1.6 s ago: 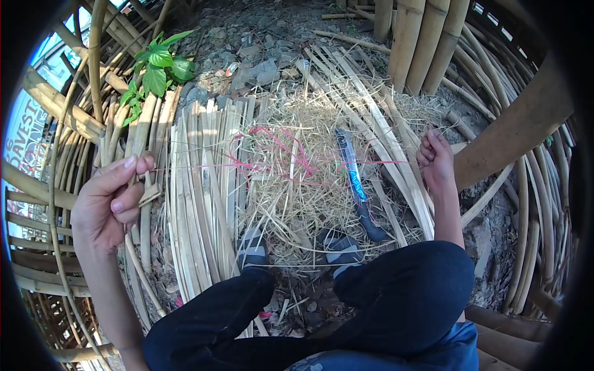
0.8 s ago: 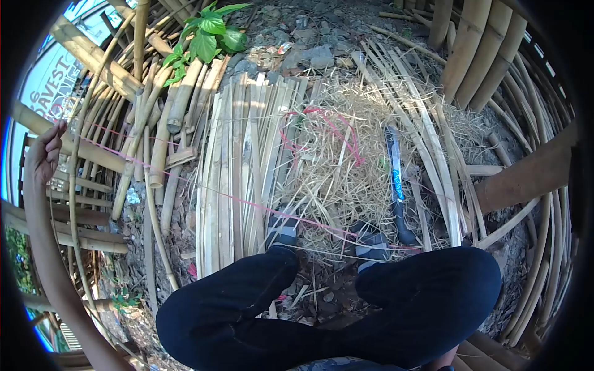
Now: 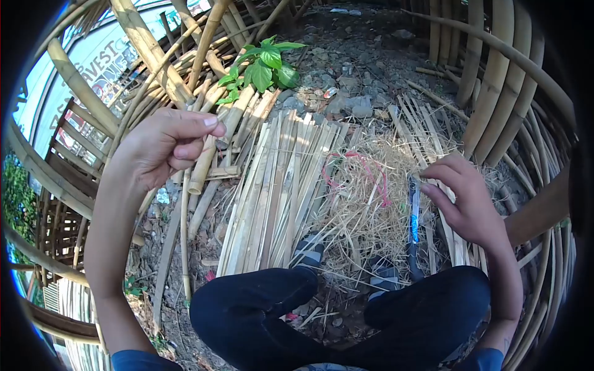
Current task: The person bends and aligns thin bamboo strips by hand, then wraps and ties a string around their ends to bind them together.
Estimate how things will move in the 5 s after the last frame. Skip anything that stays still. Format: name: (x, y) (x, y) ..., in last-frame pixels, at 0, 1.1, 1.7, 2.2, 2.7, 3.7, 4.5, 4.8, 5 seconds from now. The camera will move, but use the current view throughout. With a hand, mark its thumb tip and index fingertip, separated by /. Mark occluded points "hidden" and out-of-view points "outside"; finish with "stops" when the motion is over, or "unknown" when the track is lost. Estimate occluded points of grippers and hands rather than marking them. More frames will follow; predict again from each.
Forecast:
pink plastic string: hidden (421, 161) (453, 151) (478, 86) (366, 185) (369, 196) (368, 215) (365, 220) (366, 220)
pair of thin bamboo strips: hidden (359, 214) (361, 227) (356, 208) (366, 186) (368, 195) (367, 216) stops
left hand: (212, 121)/(215, 133) (353, 217)/(354, 226) (356, 233)/(353, 240) (350, 210)/(352, 217) (364, 187)/(370, 195) (364, 192)/(363, 211) (368, 217)/(362, 235) (361, 211)/(357, 227) (363, 213)/(357, 230)
right hand: (431, 187)/(433, 176) (460, 101)/(451, 102) (500, 89)/(492, 86) (493, 98)/(491, 98) (377, 190)/(373, 193) (374, 195)/(368, 195) (374, 212)/(376, 216) (374, 227)/(376, 226) (372, 227)/(370, 229)

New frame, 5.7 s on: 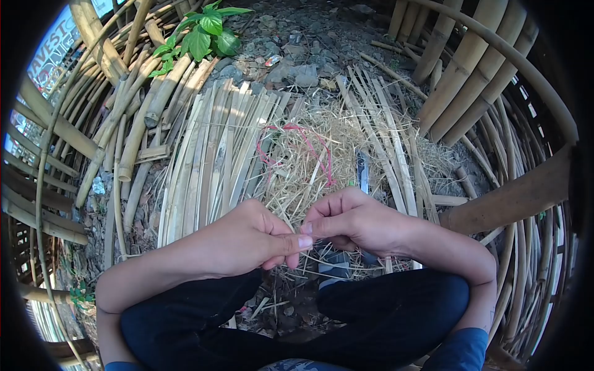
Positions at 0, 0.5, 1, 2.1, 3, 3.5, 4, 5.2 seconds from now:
pink plastic string: hidden hidden hidden hidden (309, 238) (308, 252) (299, 244) (300, 248)
pair of thin bamboo strips: hidden hidden hidden (158, 252) (143, 261) (143, 258) (144, 246) (148, 243)
left hand: (313, 242)/(295, 266) (308, 225)/(299, 252) (303, 230)/(296, 251) (288, 240)/(288, 247) (289, 243)/(293, 257) (280, 257)/(284, 265) (276, 246)/(283, 252) (267, 254)/(276, 253)
right hand: (303, 227)/(304, 235) (317, 210)/(310, 222) (316, 227)/(310, 236) (322, 243)/(325, 245) (314, 236)/(314, 240) (313, 222)/(314, 231) (306, 271)/(305, 271) (304, 275)/(313, 272)

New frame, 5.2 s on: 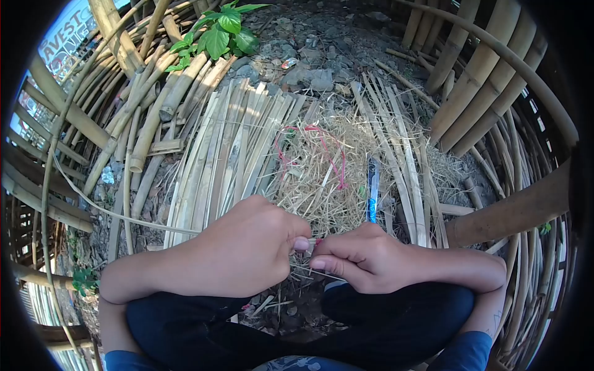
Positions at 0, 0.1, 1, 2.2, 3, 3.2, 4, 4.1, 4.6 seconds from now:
pair of thin bamboo strips: (167, 228) (168, 231) (155, 160) (206, 85) (204, 63) (206, 74) (211, 82) (212, 81) (216, 77)
left hand: (285, 245)/(294, 245) (280, 239)/(292, 238) (282, 263)/(284, 254) (181, 35)/(193, 37) outside/(170, 1) outside/(169, 14) outside/(189, 17) outside/(191, 16) outside/(194, 14)
right hand: (320, 267)/(327, 265) (323, 247)/(313, 256) (324, 258)/(326, 257) (320, 244)/(325, 244) (320, 246)/(322, 245) (318, 248)/(320, 247) (315, 253)/(316, 251) (315, 257)/(316, 255) (314, 258)/(313, 257)

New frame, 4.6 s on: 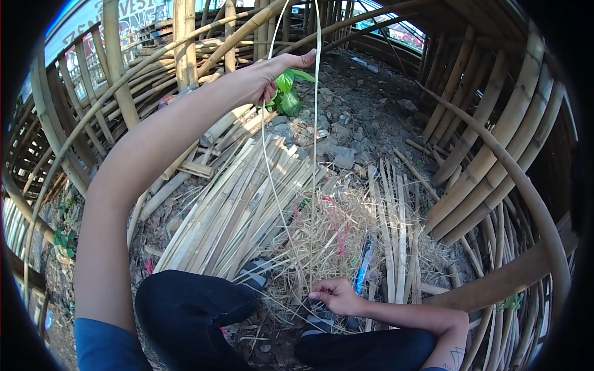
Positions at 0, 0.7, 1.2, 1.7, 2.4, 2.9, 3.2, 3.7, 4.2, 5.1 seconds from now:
pink plastic string: hidden hidden hidden hidden hidden (328, 255) (332, 249) (318, 244) (313, 249) hidden
pair of thin bamboo strips: (291, 144) (335, 136) (332, 167) (311, 178) (319, 174) (306, 169) (303, 166) (296, 159) (289, 156) (294, 159)
left hand: (315, 54)/(282, 82) (370, 79)/(296, 57) (367, 64)/(329, 60) (308, 30)/(304, 44) (335, 237)/(337, 228) (328, 224)/(328, 214) (323, 215)/(324, 208) (319, 208)/(319, 200) (316, 207)/(315, 199) (323, 215)/(322, 206)
right hand: (311, 295)/(311, 294) (308, 298)/(312, 300) (310, 294)/(313, 296) (322, 280)/(322, 282) (333, 263)/(332, 263) (340, 259)/(334, 259) (344, 263)/(340, 260) (343, 257)/(344, 263) (341, 284)/(344, 282) (333, 247)/(331, 249)

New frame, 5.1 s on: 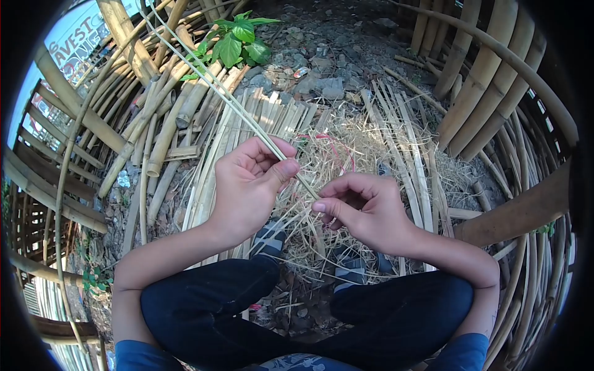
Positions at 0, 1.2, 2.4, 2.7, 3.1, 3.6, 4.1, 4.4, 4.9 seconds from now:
pair of thin bamboo strips: (234, 105) (238, 97) (246, 108) (260, 106) (277, 113) (287, 123) (292, 127) (294, 127) (289, 127)
left hand: (296, 163)/(291, 151) (301, 172)/(304, 160) (297, 171)/(304, 162) (306, 176)/(311, 167) (316, 183)/(318, 179) (320, 195)/(321, 189) (324, 201)/(329, 193) (324, 200)/(329, 193) (318, 193)/(325, 186)
right hand: (322, 203)/(321, 204) (326, 210)/(326, 204) (330, 207)/(328, 203) (325, 211)/(324, 213) (326, 221)/(327, 227) (332, 234)/(330, 238) (338, 244)/(330, 250) (343, 241)/(331, 252) (336, 234)/(331, 247)

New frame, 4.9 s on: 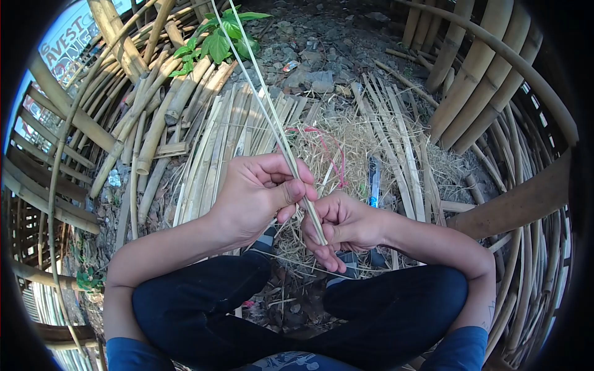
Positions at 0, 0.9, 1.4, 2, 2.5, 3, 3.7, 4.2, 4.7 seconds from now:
pair of thin bamboo strips: (271, 119) (246, 111) (247, 113) (249, 105) (254, 112) (261, 115) (229, 117) (231, 115) (243, 118)
left hand: (303, 187)/(310, 179) (287, 175)/(291, 168) (291, 177)/(296, 171) (295, 183)/(300, 176) (295, 181)/(300, 177) (297, 188)/(304, 182) (284, 192)/(289, 188) (281, 182)/(286, 176) (286, 187)/(289, 181)
right hand: (322, 229)/(317, 243) (308, 224)/(310, 219) (308, 222)/(311, 225) (307, 222)/(309, 231) (309, 222)/(309, 229) (311, 230)/(309, 235) (303, 230)/(301, 233) (306, 225)/(306, 225) (308, 233)/(304, 237)

